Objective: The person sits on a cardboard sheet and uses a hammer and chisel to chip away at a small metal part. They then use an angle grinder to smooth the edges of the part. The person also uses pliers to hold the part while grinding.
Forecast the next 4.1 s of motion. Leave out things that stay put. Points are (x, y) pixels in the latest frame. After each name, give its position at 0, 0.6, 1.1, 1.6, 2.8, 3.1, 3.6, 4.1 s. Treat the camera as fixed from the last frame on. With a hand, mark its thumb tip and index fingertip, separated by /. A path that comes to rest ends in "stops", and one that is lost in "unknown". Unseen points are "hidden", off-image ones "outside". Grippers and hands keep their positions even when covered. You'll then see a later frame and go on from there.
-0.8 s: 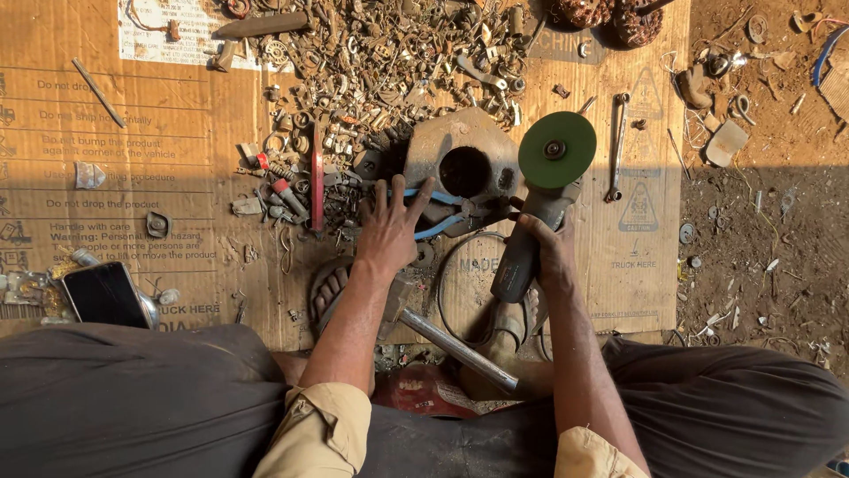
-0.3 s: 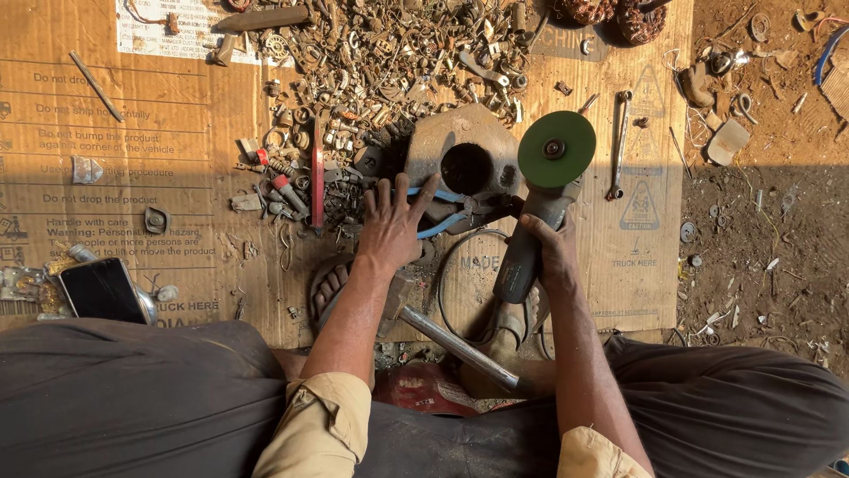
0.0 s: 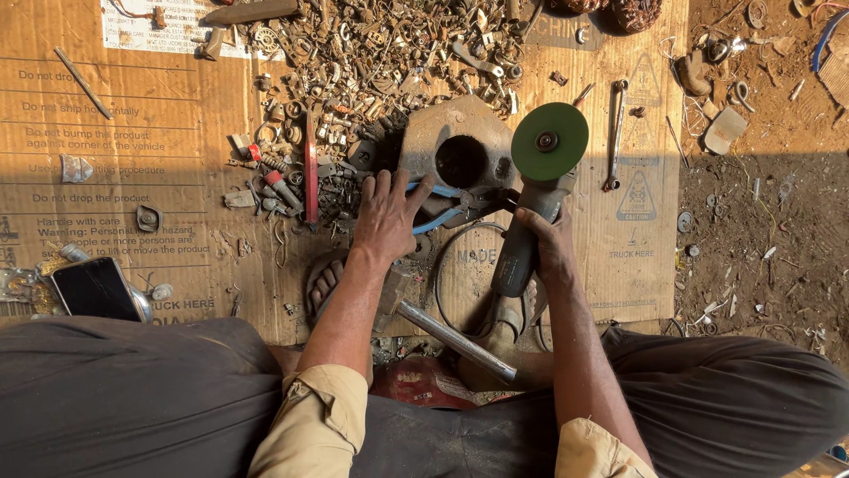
angle grinder with green disc: (537, 203) (576, 215) (645, 235) (573, 230) stops
left hand: (400, 235)/(433, 173) (408, 243)/(412, 189) (423, 249)/(414, 193) (406, 241)/(422, 174) (396, 242)/(406, 201) stops
right hand: (518, 212)/(531, 194) (558, 226)/(547, 219) (612, 269)/(627, 231) (555, 263)/(573, 227) stops

